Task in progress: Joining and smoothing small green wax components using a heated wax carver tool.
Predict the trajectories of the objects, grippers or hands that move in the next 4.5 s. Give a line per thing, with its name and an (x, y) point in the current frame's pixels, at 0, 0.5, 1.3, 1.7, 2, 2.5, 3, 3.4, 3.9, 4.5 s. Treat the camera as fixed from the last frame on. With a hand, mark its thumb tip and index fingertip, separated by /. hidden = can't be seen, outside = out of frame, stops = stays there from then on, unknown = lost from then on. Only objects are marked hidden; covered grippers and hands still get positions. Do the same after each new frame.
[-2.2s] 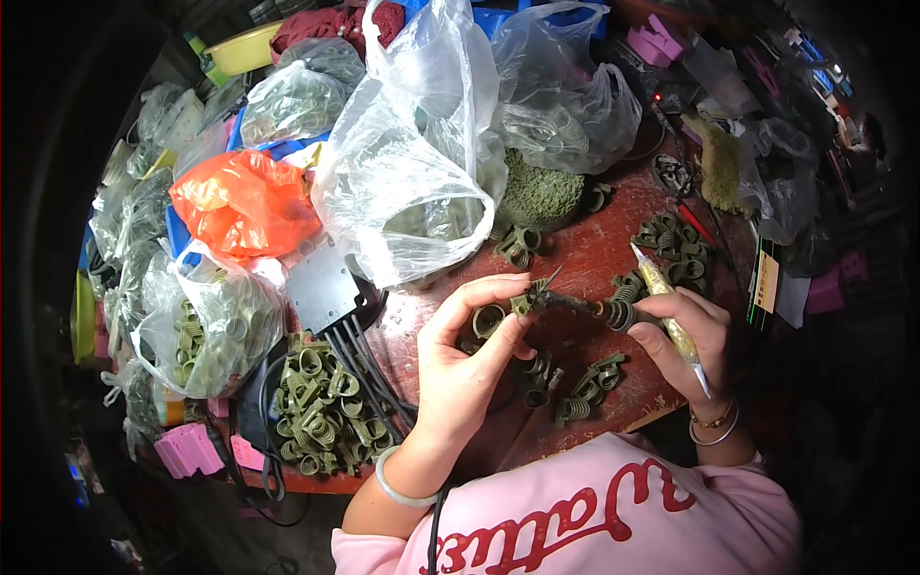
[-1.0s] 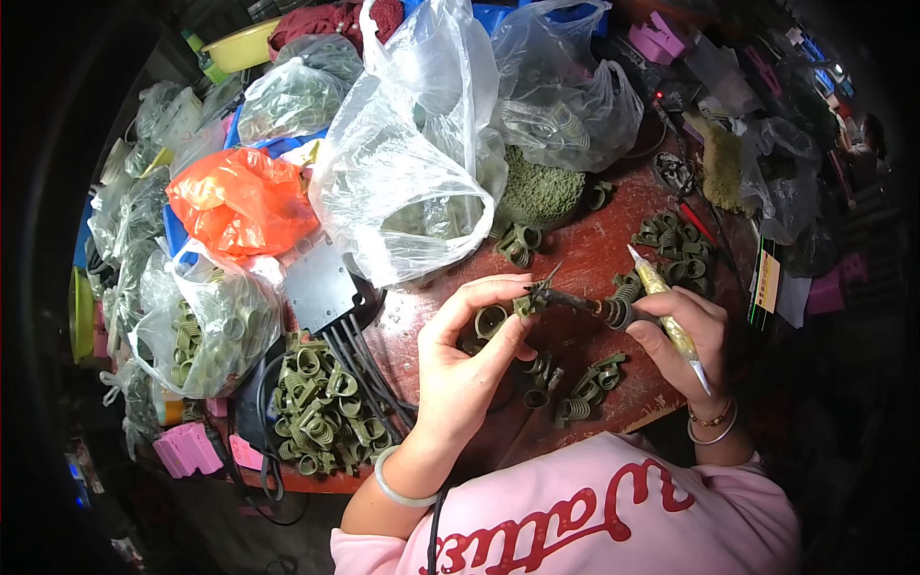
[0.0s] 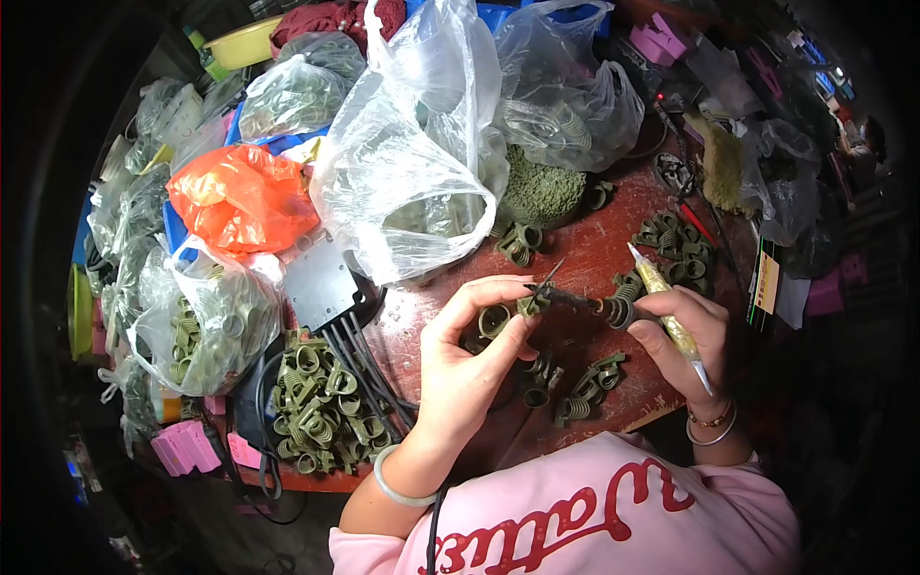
black heated wax carver: (615, 310) (615, 311) (612, 311) (611, 311) (612, 311) (617, 312) (576, 271) (595, 280) (727, 320) (693, 365)
yellow-handled scraping tool: (667, 310) (667, 311) (663, 311) (663, 311) (664, 311) (668, 313) (631, 304) (636, 295) (655, 297) (634, 334)
ribbed green wax ring: (533, 302) (533, 304) (533, 305) (534, 305) (534, 305) (532, 303) (553, 315) (564, 320) (535, 318) (535, 325)
bunch of green wax rings: (487, 326) (487, 327) (488, 327) (488, 327) (489, 327) (487, 326) (499, 336) (495, 331) (507, 346) (509, 361)
left hand: (525, 321)/(527, 292) (524, 322)/(528, 294) (526, 324)/(530, 296) (525, 322)/(529, 298) (525, 322)/(528, 298) (523, 322)/(528, 292) (538, 334)/(540, 306) (532, 312)/(529, 290) (514, 326)/(526, 291) (508, 331)/(543, 294)
right hand: (628, 325)/(644, 308) (627, 326)/(643, 309) (624, 326)/(639, 309) (623, 326)/(640, 309) (625, 326)/(642, 310) (630, 324)/(644, 310) (578, 318)/(583, 285) (583, 325)/(597, 285) (649, 317)/(634, 276) (592, 341)/(602, 330)

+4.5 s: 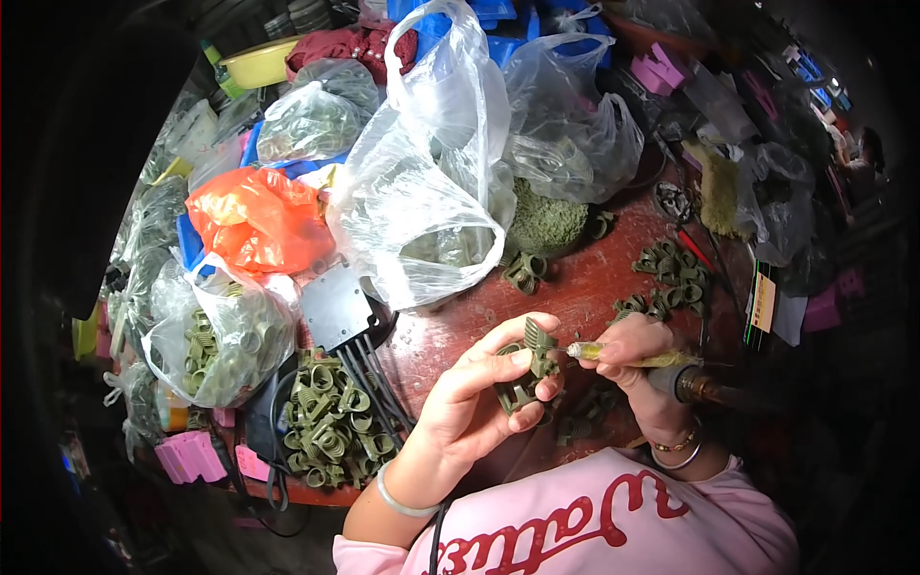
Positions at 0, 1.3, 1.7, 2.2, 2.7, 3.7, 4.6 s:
black heated wax carver: (687, 382) (620, 228) (702, 264) (633, 213) (646, 186) (699, 336) (693, 344)
yellow-handled scraping tool: (632, 355) (645, 233) (672, 258) hidden hidden (661, 302) (639, 346)
ribbed green wax ring: (540, 348) (541, 359) (534, 367) (529, 367) (530, 365) hidden hidden
bunch of green wax rings: (516, 381) (521, 372) (518, 371) (517, 372) (519, 373) (513, 356) (501, 348)
ribbed green wax ring: (602, 224) (602, 224) (602, 224) (614, 218) (624, 213) (558, 339) (544, 329)
left hand: (516, 353)/(548, 319) (520, 341)/(536, 328) (535, 342)/(541, 334) (528, 337)/(535, 331) (528, 333)/(533, 332) (539, 354)/(538, 328) (529, 345)/(516, 321)
right hand: (593, 362)/(602, 351) (620, 236)/(616, 215) (653, 260)/(647, 242) (627, 228)/(623, 214) (635, 203)/(628, 199) (614, 331)/(618, 315) (630, 350)/(601, 334)

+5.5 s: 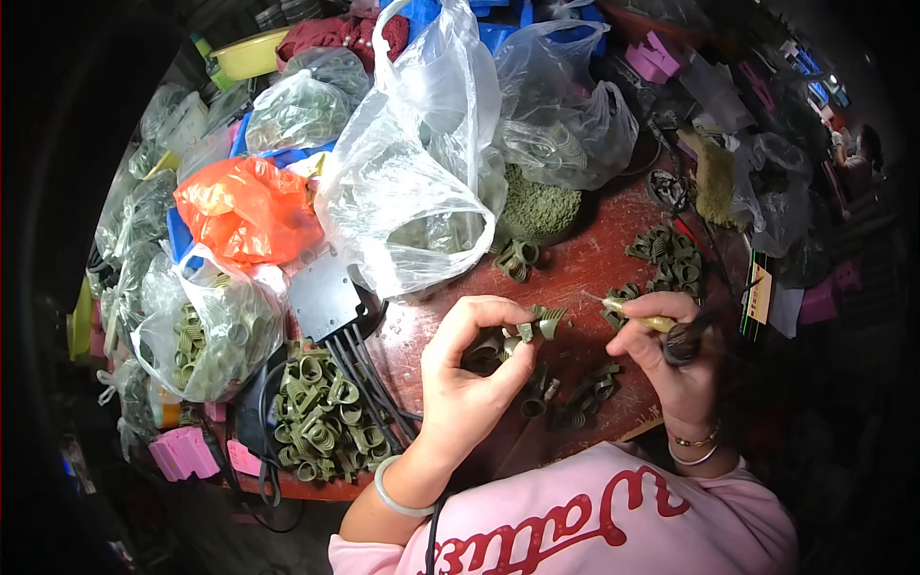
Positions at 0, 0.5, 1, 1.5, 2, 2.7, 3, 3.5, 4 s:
black heated wax carver: (681, 342) (626, 322) (659, 334) (682, 353) (676, 352) (689, 342) (695, 318) (638, 325) (648, 323)
yellow-handled scraping tool: (650, 318) (639, 318) (628, 307) (643, 326) (637, 328) (649, 318) (653, 300) (624, 316) (629, 310)
bunch of green wax rings: (487, 352) (499, 355) (510, 354) (502, 347) (501, 348) (506, 348) (504, 352) (521, 364) (490, 372)
ribbed green wax ring: (542, 323) (561, 320) (553, 333) (538, 320) (537, 322) (543, 325) (542, 335) (560, 338) (542, 349)
left hand: (525, 347)/(520, 323) (552, 358)/(534, 313) (560, 372)/(557, 304) (546, 355)/(537, 290) (546, 357)/(538, 291) (552, 361)/(545, 296) (561, 369)/(547, 310) (562, 373)/(547, 314) (525, 373)/(513, 330)
right hand: (621, 341)/(628, 306) (579, 333)/(590, 299) (600, 330)/(598, 285) (594, 334)/(596, 312) (594, 330)/(594, 316) (605, 328)/(606, 309) (620, 311)/(620, 292) (576, 341)/(587, 302) (592, 334)/(603, 311)

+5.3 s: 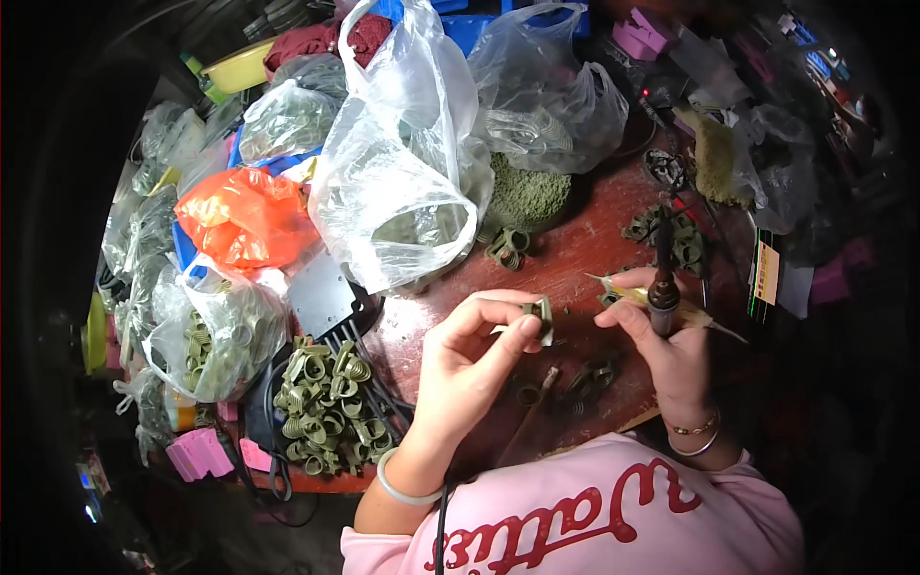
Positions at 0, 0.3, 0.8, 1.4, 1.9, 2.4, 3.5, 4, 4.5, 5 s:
black heated wax carver: (663, 292) (609, 308) (618, 305) (675, 343) (669, 361) (673, 364) (630, 250) (616, 243) (624, 288) (611, 314)
yellow-handled scraping tool: (673, 306) (638, 313) (648, 313) (634, 326) (634, 339) (642, 342) (667, 277) (655, 273) (669, 304) (659, 319)
ribbed green wax ring: (539, 321) (538, 309) (546, 315) (530, 329) (539, 344) (545, 345) (530, 315) (517, 306) (511, 305) (509, 305)
left hand: (537, 335)/(533, 326) (522, 331)/(525, 309) (541, 343)/(543, 320) (514, 335)/(524, 306) (525, 348)/(538, 325) (528, 345)/(543, 322) (537, 343)/(530, 298) (530, 339)/(513, 285) (523, 333)/(505, 281) (521, 333)/(504, 278)
right hand: (618, 310)/(613, 312) (566, 325)/(577, 283) (579, 315)/(588, 276) (599, 337)/(588, 315) (591, 347)/(586, 335) (591, 361)/(585, 352) (639, 272)/(648, 243) (628, 264)/(634, 236) (628, 307)/(642, 286) (615, 335)/(631, 306)

